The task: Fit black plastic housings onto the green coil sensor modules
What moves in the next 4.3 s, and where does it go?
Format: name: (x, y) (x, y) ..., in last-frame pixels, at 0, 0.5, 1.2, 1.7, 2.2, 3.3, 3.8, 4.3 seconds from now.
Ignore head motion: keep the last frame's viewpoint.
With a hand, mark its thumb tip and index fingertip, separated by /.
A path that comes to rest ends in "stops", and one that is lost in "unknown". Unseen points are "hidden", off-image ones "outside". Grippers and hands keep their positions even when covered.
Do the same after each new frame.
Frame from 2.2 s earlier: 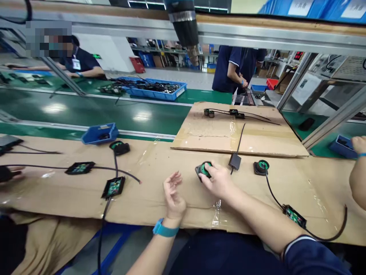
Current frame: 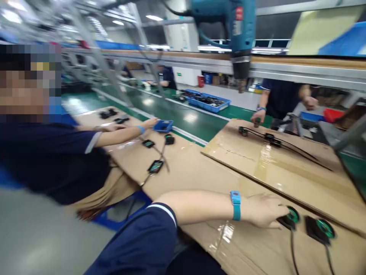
black plastic housing: hidden hidden hidden hidden hidden (48, 229) (192, 164) hidden
pair of black plastic housings: hidden hidden hidden hidden hidden (185, 177) (205, 169) hidden

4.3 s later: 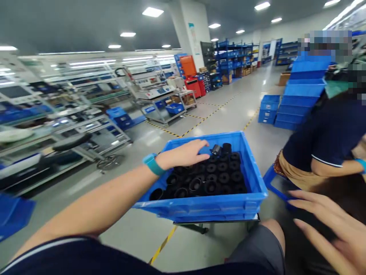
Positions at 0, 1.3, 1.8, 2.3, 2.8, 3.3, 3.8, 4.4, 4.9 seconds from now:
right hand: (277, 210)/(267, 194) outside unknown

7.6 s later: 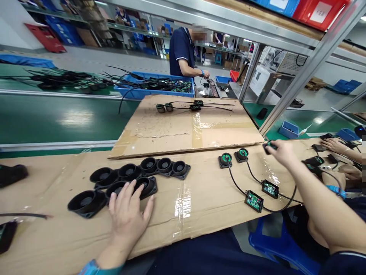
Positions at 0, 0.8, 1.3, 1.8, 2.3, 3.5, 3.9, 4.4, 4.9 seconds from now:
black plastic housing: (269, 147) (254, 155) stops
black plastic housing: (146, 186) (150, 191) (154, 194) (154, 190) (163, 196) (159, 201) (152, 209) (44, 223) (23, 196)
green coil sensor module with cable: (271, 145) (257, 152) (257, 152) (257, 152) (257, 152) (257, 152) hidden hidden hidden
green coil sensor module with cable: (169, 108) (169, 108) (175, 105) (183, 101) (185, 175) (160, 198) (156, 204) (62, 208) (30, 188)
left hand: (152, 197)/(145, 184) (152, 195)/(148, 195) (155, 198)/(145, 189) (158, 194)/(144, 179) (168, 204)/(154, 184) (155, 208)/(153, 190) (99, 266)/(104, 220) outside/(95, 218) outside
right hand: (268, 144)/(270, 142) (254, 142)/(258, 143) (157, 108)/(159, 101) (170, 105)/(175, 91) (172, 184)/(180, 165) (150, 211)/(151, 196) (148, 216)/(152, 201) outside/(14, 222) outside

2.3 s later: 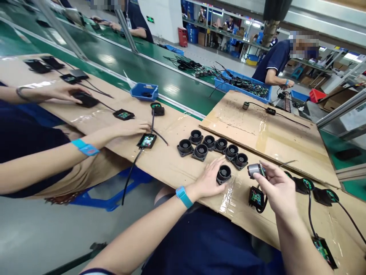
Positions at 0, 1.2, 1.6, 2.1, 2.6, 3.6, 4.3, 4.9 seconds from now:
black plastic housing: (224, 174) (221, 176) (218, 179) (204, 151) (183, 129) (164, 109) stops
black plastic housing: (185, 147) (185, 147) (185, 147) (185, 147) (185, 147) (185, 146) (199, 172) (201, 171)
green coil sensor module with cable: (256, 171) (221, 175) (221, 177) (212, 148) (186, 126) (163, 107) stops
green coil sensor module with cable: (246, 105) (246, 105) (246, 105) (246, 105) (246, 105) (239, 124) (240, 124) (222, 181)
left hand: (227, 183)/(226, 162) (217, 179)/(224, 166) (198, 193)/(197, 166) (215, 211)/(204, 163) (141, 140)/(149, 141) (189, 151)/(183, 136) (203, 176)/(199, 159) (220, 191)/(214, 174)
right hand: (257, 173)/(262, 161) (218, 180)/(221, 169) (221, 183)/(223, 174) (196, 159)/(204, 144) (158, 101)/(160, 105) (237, 126)/(240, 120) (236, 127)/(240, 123) (216, 187)/(219, 173)

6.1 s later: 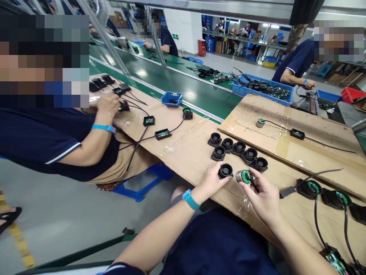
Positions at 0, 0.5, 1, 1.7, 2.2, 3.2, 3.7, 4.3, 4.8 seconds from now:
black plastic housing: (225, 171) (223, 174) (226, 175) (227, 174) (212, 145) (198, 121) stops
black plastic housing: (218, 154) (218, 154) (218, 154) (218, 154) (218, 154) (218, 154) (223, 160) (229, 169) (237, 174)
green coil sensor module with cable: (244, 176) (227, 171) (227, 173) (229, 172) (215, 145) (198, 118) stops
green coil sensor module with cable: (261, 123) (261, 123) (261, 123) (261, 123) (261, 123) (261, 121) (310, 152) (281, 187) (254, 179)
left hand: (229, 176)/(227, 163) (226, 178)/(228, 166) (226, 178)/(227, 164) (197, 174)/(203, 159) unknown
right hand: (244, 182)/(248, 168) (227, 176)/(228, 166) (224, 179)/(225, 168) (228, 177)/(229, 169) (210, 153)/(211, 139) (257, 125)/(258, 118) (306, 154)/(315, 147) (277, 190)/(280, 179) (251, 182)/(255, 171)

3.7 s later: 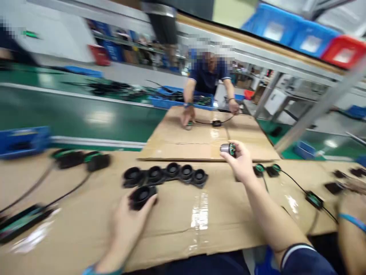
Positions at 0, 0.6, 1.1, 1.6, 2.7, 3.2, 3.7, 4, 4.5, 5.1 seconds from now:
black plastic housing: (157, 194) (169, 201) (179, 202) (179, 208) (170, 214) (180, 209) (273, 128) (322, 135) (303, 164) (297, 170)
green coil sensor module with cable: (228, 149) (221, 193) (188, 203) (175, 209) (162, 217) (183, 210) (322, 134) (343, 135) (306, 162) (300, 168)
right hand: (226, 152)/(231, 142) (218, 197)/(221, 181) (191, 205)/(195, 188) (180, 212)/(181, 196) (175, 213)/(182, 201) (171, 225)/(178, 207) (272, 148)/(280, 123) (318, 135)/(320, 130) (298, 162)/(301, 163) (304, 212)/(307, 205)

